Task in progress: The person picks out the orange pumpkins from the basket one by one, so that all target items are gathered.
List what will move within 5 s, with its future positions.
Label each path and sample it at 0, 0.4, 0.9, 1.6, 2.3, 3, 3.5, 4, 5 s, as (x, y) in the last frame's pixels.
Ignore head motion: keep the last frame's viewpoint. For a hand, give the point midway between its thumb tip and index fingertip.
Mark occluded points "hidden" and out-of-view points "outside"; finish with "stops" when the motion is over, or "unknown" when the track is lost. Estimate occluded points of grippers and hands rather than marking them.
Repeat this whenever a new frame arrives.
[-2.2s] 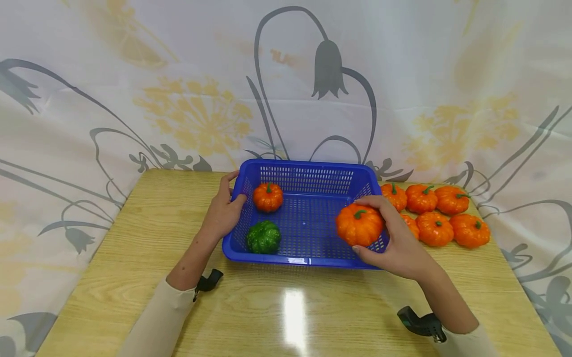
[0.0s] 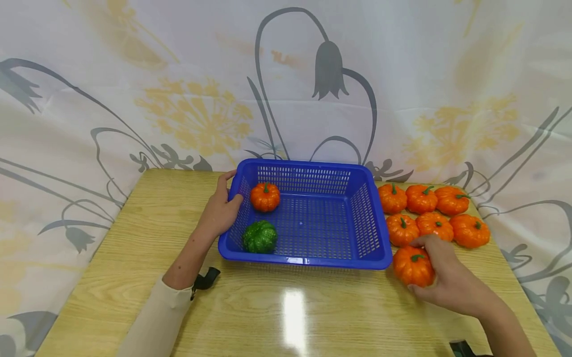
right hand: (410, 267) (408, 268) (410, 266) (398, 243) (345, 207) (285, 188) (269, 194) (264, 200) (269, 198)

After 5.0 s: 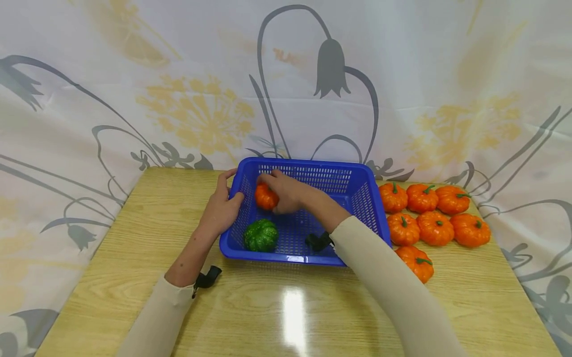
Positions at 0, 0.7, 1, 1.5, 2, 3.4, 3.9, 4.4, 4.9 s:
small orange pumpkin: (267, 195) (269, 184) (274, 190) (298, 203) (329, 213) (395, 231) (419, 239) (439, 245) (454, 252)
right hand: (270, 197) (269, 185) (273, 192) (296, 206) (327, 216) (390, 232) (410, 241) (431, 245) (447, 253)

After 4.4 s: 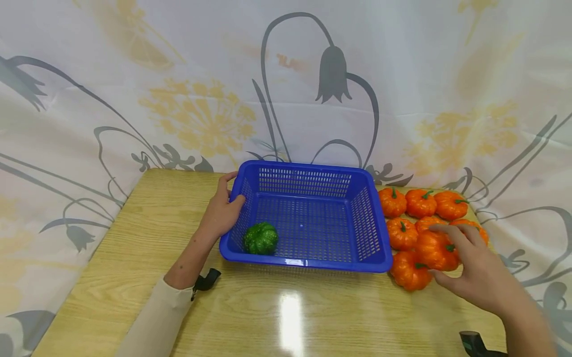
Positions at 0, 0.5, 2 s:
small orange pumpkin: (438, 250) (453, 257) (448, 265)
right hand: (430, 250) (446, 258) (447, 263)

